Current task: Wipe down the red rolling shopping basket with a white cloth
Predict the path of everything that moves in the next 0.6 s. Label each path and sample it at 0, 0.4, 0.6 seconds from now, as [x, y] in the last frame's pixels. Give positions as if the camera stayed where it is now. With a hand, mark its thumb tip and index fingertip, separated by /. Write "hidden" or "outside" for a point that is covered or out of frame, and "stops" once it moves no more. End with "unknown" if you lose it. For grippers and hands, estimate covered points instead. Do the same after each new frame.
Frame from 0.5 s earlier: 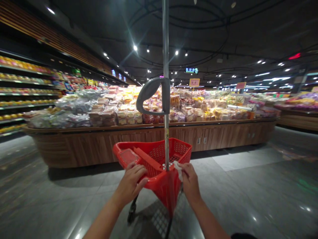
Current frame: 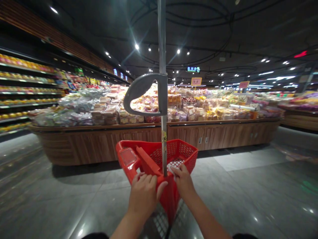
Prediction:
left hand: [164, 181]/[158, 184] [157, 180]/[151, 183] [154, 178]/[148, 181]

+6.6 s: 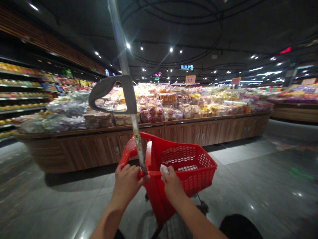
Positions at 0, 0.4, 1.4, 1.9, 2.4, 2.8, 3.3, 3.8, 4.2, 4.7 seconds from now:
red rolling shopping basket: [171, 170] [173, 169] [162, 185] [162, 185] [162, 185] [162, 185] [162, 185] [162, 185] [162, 185] [164, 188]
white cloth: [164, 171] [178, 174] hidden hidden hidden [162, 232] outside outside outside [187, 194]
right hand: [165, 178]/[158, 174] [183, 181]/[175, 172] [173, 200]/[173, 200] [168, 171]/[168, 174] [168, 184]/[168, 187] [171, 221]/[172, 224] [185, 208]/[191, 220] [188, 213]/[187, 230] [195, 204]/[188, 204] [185, 201]/[186, 198]

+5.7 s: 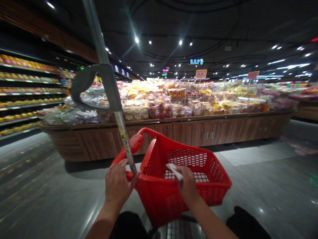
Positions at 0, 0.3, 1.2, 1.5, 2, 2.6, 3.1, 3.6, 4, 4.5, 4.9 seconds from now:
red rolling shopping basket: [175, 174] [177, 173] [180, 166] [179, 165] [173, 162] [170, 161] [169, 161] [169, 161] [169, 161] [170, 162] [170, 164]
white cloth: [174, 171] [161, 188] [170, 179] [163, 176] [159, 173] [187, 170] [166, 169] [175, 167] [172, 168] [195, 173] [202, 165]
left hand: [138, 172]/[130, 165] [139, 169]/[134, 171] [146, 162]/[141, 166] [142, 162]/[139, 165] [140, 159]/[136, 162] [139, 157]/[134, 161] [136, 158]/[133, 161] [139, 157]/[132, 161] [140, 157]/[133, 161] [164, 167]/[162, 166] [166, 165]/[158, 169]
right hand: [175, 177]/[172, 171] [162, 195]/[161, 187] [174, 176]/[169, 171] [167, 174]/[161, 170] [162, 172]/[156, 165] [189, 171]/[183, 166] [169, 169]/[162, 163] [178, 171]/[171, 164] [176, 171]/[168, 164] [199, 167]/[196, 167] [202, 168]/[198, 164]

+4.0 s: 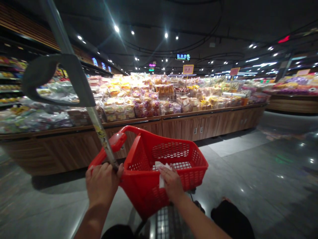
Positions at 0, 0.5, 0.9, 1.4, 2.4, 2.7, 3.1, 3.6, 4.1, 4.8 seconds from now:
red rolling shopping basket: [158, 166] [159, 168] [160, 169] [158, 168] [153, 167] [150, 166] [148, 167] [145, 167] [139, 168] [136, 169]
white cloth: [162, 173] [187, 174] [194, 165] [189, 168] [177, 170] [194, 173] [190, 173] [187, 174] [193, 174] [181, 180]
left hand: [123, 166]/[115, 172] [153, 175]/[151, 174] [155, 172]/[147, 176] [154, 171]/[145, 175] [145, 169]/[137, 175] [141, 169]/[133, 175] [138, 169]/[130, 176] [171, 176]/[168, 173] [169, 181]/[165, 181] [165, 183]/[161, 184]
right hand: [166, 176]/[158, 169] [191, 167]/[187, 167] [193, 168]/[189, 165] [191, 176]/[184, 166] [183, 179]/[174, 170] [200, 178]/[192, 169] [197, 179]/[188, 170] [190, 179]/[186, 171] [199, 176]/[192, 171] [185, 183]/[179, 182]

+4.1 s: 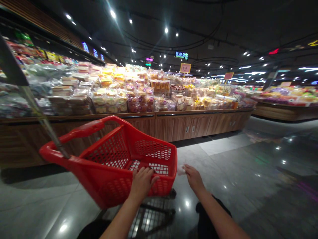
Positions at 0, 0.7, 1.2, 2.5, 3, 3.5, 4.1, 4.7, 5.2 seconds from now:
red rolling shopping basket: [127, 163] [124, 164] [121, 168] [124, 167] [127, 167] stops
white cloth: [181, 171] [169, 175] [171, 175] [170, 185] [175, 170] [171, 177] [164, 193] [164, 192] [170, 170]
left hand: [157, 176]/[153, 176] [153, 178]/[149, 179] [153, 183]/[149, 183] [149, 191]/[144, 191] [150, 191]/[145, 189] [168, 195]/[165, 197] [163, 206]/[160, 205] [160, 214]/[154, 213] [158, 208]/[151, 206]
right hand: [187, 172]/[180, 167] [172, 179]/[167, 178] [173, 180]/[168, 182] [172, 188]/[169, 187] [177, 172]/[176, 168] [174, 183]/[168, 180] [167, 200]/[161, 199] [168, 196]/[162, 194] [173, 169]/[168, 170]

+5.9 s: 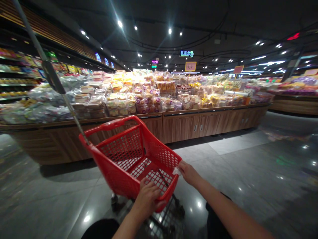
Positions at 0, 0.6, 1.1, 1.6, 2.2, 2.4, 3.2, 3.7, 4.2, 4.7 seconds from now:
red rolling shopping basket: [139, 163] [140, 161] [137, 167] [146, 162] [154, 156] [156, 156] [152, 159] [151, 160] [152, 161] [150, 164]
white cloth: [177, 171] [175, 170] [171, 179] [180, 175] [170, 181] [179, 173] [178, 173] [174, 180] [183, 154] [169, 184]
left hand: [164, 202]/[159, 200] [164, 198]/[158, 196] [160, 204]/[156, 204] [166, 196]/[162, 200] [164, 187]/[160, 189] [162, 186]/[158, 187] [162, 190]/[158, 192] [160, 193]/[155, 196] [157, 198]/[151, 201] [173, 202]/[168, 202]
right hand: [180, 168]/[176, 171] [178, 167]/[176, 171] [175, 178]/[171, 179] [184, 173]/[182, 176] [179, 186]/[170, 181] [185, 178]/[177, 173] [182, 181]/[175, 175] [179, 186]/[171, 183] [184, 161]/[179, 155] [174, 191]/[166, 187]

